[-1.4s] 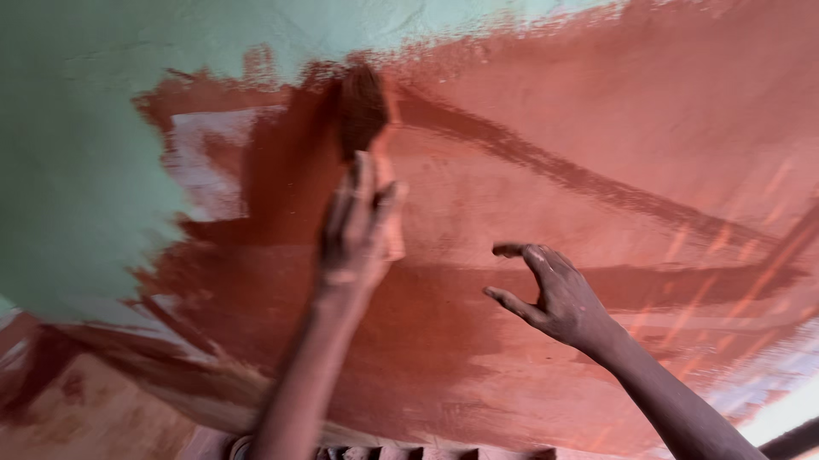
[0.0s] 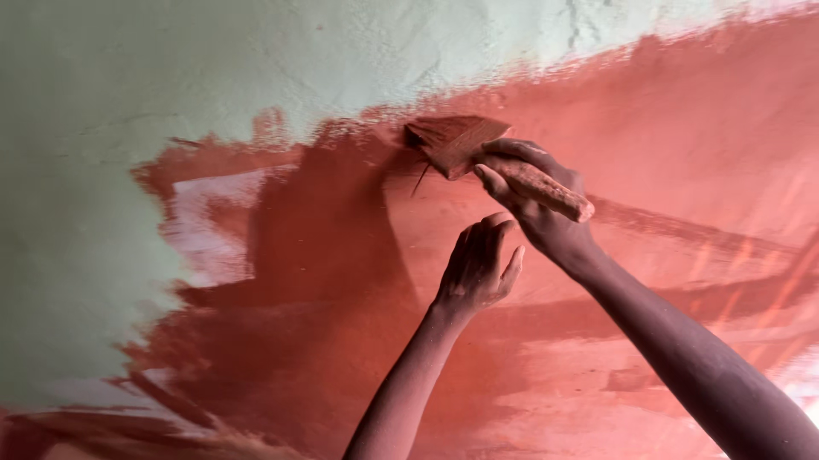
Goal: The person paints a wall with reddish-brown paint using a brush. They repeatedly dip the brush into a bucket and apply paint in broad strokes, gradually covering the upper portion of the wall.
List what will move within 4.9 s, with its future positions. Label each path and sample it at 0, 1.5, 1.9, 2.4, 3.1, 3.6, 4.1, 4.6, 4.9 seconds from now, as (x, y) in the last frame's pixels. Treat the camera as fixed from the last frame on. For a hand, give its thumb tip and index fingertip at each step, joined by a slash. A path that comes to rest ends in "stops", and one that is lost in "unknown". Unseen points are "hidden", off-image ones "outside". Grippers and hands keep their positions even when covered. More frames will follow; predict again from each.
paint-covered wide paintbrush: (486, 158) outside (762, 265) outside (731, 243) outside (788, 222) (672, 298) outside
left hand: (520, 251)/(514, 221) (618, 232)/(612, 164) (621, 244)/(602, 162) (621, 248)/(601, 165) (597, 217)/(598, 164) (613, 260)/(596, 171) (614, 275)/(608, 182) (614, 266)/(600, 174) (614, 269)/(601, 178)
right hand: (486, 179)/(485, 162) outside (770, 300)/(764, 267) outside (730, 287)/(728, 259) outside (787, 259)/(804, 228) (679, 328)/(675, 302) outside

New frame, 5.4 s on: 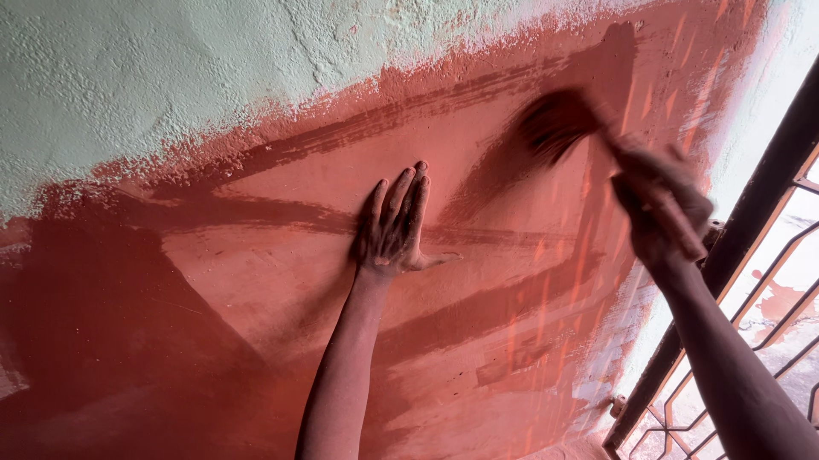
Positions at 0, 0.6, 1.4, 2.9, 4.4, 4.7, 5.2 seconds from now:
paint-covered wide paintbrush: (610, 148) (636, 143) (689, 148) (365, 219) (229, 286) (302, 292) (271, 274)
left hand: (464, 260)/(422, 180) (467, 259)/(423, 178) (469, 258)/(440, 178) (381, 250)/(358, 216) (241, 310)/(242, 300) (312, 324)/(321, 308) (290, 302)/(289, 283)
right hand: (616, 184)/(619, 173) (629, 174)/(636, 160) (672, 172)/(685, 157) (373, 278)/(372, 210) (385, 182)/(397, 142) (373, 168)/(393, 125) (354, 182)/(391, 136)

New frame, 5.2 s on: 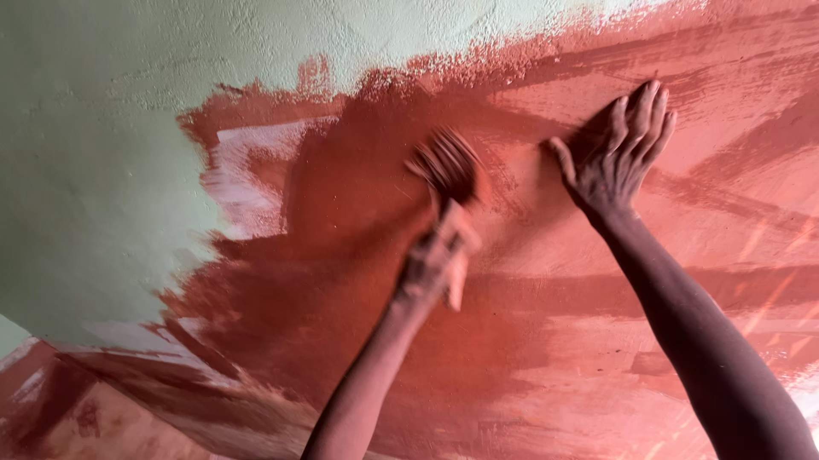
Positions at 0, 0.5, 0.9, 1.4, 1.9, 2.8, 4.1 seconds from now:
paint-covered wide paintbrush: (453, 212) (405, 176) (406, 185) (399, 175) (432, 189) (426, 173) (490, 240)
left hand: (461, 244)/(468, 225) (413, 210)/(420, 201) (412, 215)/(424, 213) (398, 215)/(404, 196) (439, 231)/(454, 214) (433, 210)/(440, 194) (483, 259)/(487, 240)
right hand: (559, 145)/(629, 102) (552, 155)/(622, 101) (555, 155)/(623, 102) (557, 158)/(621, 105) (558, 157)/(618, 108) (559, 153)/(618, 106) (556, 178)/(604, 112)

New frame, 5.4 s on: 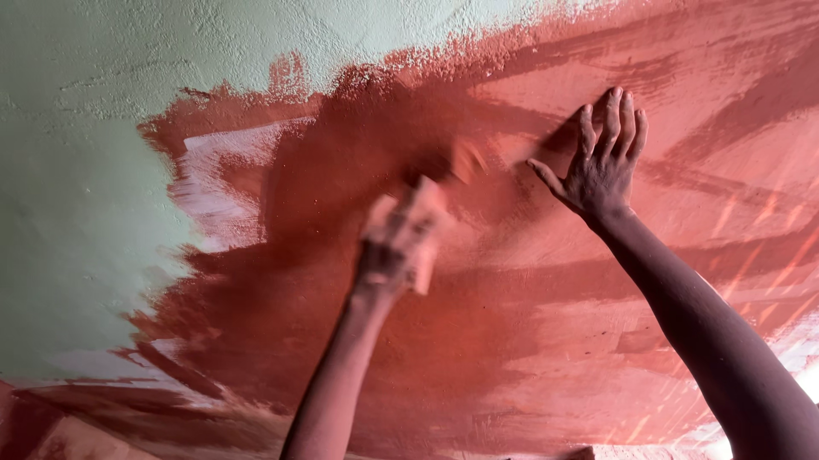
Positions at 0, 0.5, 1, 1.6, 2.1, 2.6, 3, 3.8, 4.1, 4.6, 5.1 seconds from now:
paint-covered wide paintbrush: (438, 204) (411, 220) (409, 228) (399, 201) (400, 213) (412, 220) (435, 283) (379, 187) (437, 294) (406, 220) (390, 201)
left hand: (436, 229)/(431, 216) (404, 243)/(426, 237) (394, 248)/(413, 239) (396, 227)/(417, 227) (394, 237)/(411, 222) (407, 236)/(426, 224) (430, 295)/(444, 291) (386, 221)/(399, 218) (434, 308)/(463, 302) (416, 245)/(424, 236) (385, 222)/(401, 209)
right hand: (535, 164)/(590, 107) (529, 165)/(584, 107) (536, 163)/(589, 102) (532, 159)/(592, 97) (532, 164)/(588, 103) (501, 195)/(525, 130) (495, 196)/(525, 131) (496, 203)/(524, 137) stops

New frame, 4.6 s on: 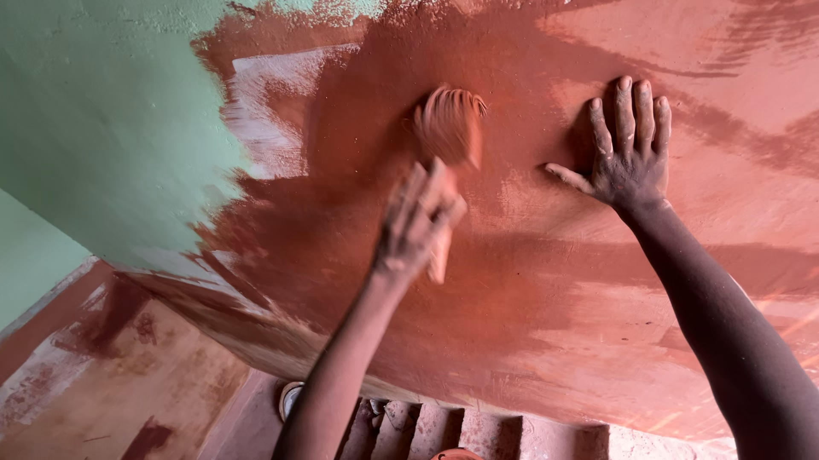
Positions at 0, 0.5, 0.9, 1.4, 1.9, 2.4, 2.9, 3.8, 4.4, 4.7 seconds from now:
paint-covered wide paintbrush: (448, 179) (434, 155) (465, 261) (464, 185) (427, 114) (469, 141) (537, 168) (719, 159) outside outside
left hand: (454, 207)/(464, 199) (426, 177)/(445, 165) (455, 275)/(480, 267) (465, 203)/(476, 192) (434, 149)/(437, 128) (455, 149)/(462, 126) (498, 172)/(508, 153) (722, 223)/(722, 161) (691, 166)/(699, 114) (703, 154)/(693, 93)
right hand: (550, 172)/(595, 101) (550, 174)/(594, 105) (554, 172)/(598, 103) (555, 173)/(600, 105) (556, 174)/(600, 107) (589, 167)/(609, 109) (646, 164)/(670, 111) (722, 197)/(744, 145) outside outside

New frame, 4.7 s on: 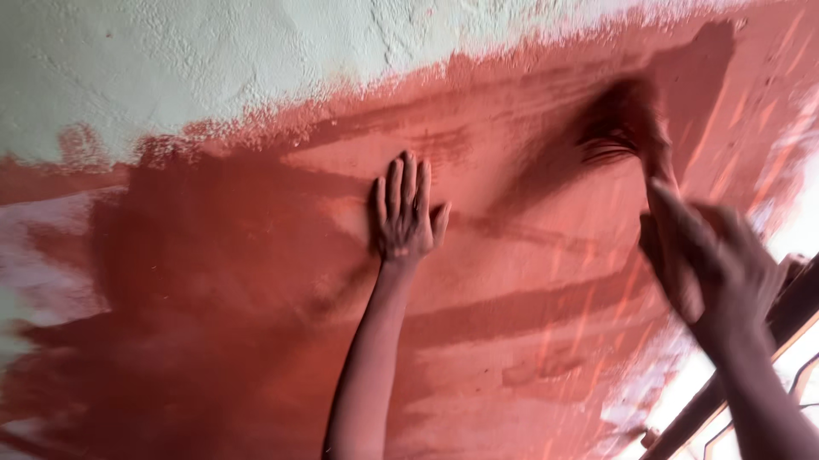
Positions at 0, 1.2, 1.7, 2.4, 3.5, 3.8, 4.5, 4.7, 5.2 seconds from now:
paint-covered wide paintbrush: (660, 185) (704, 135) (681, 152) (612, 196) (691, 141) (560, 213) (596, 200) (623, 206) (525, 237)
left hand: (446, 198)/(420, 159) (449, 198)/(432, 158) (453, 201)/(442, 163) (449, 202)/(441, 162) (447, 203)/(436, 165) (457, 217)/(470, 185) (458, 218)/(471, 186) (465, 201)/(472, 176) (469, 207)/(485, 156)
right hand: (640, 218)/(653, 180) (689, 174)/(709, 147) (674, 183)/(687, 148) (601, 238)/(610, 191) (666, 182)/(679, 152) (586, 243)/(576, 211) (594, 224)/(594, 202) (615, 221)/(619, 196) (542, 268)/(530, 238)

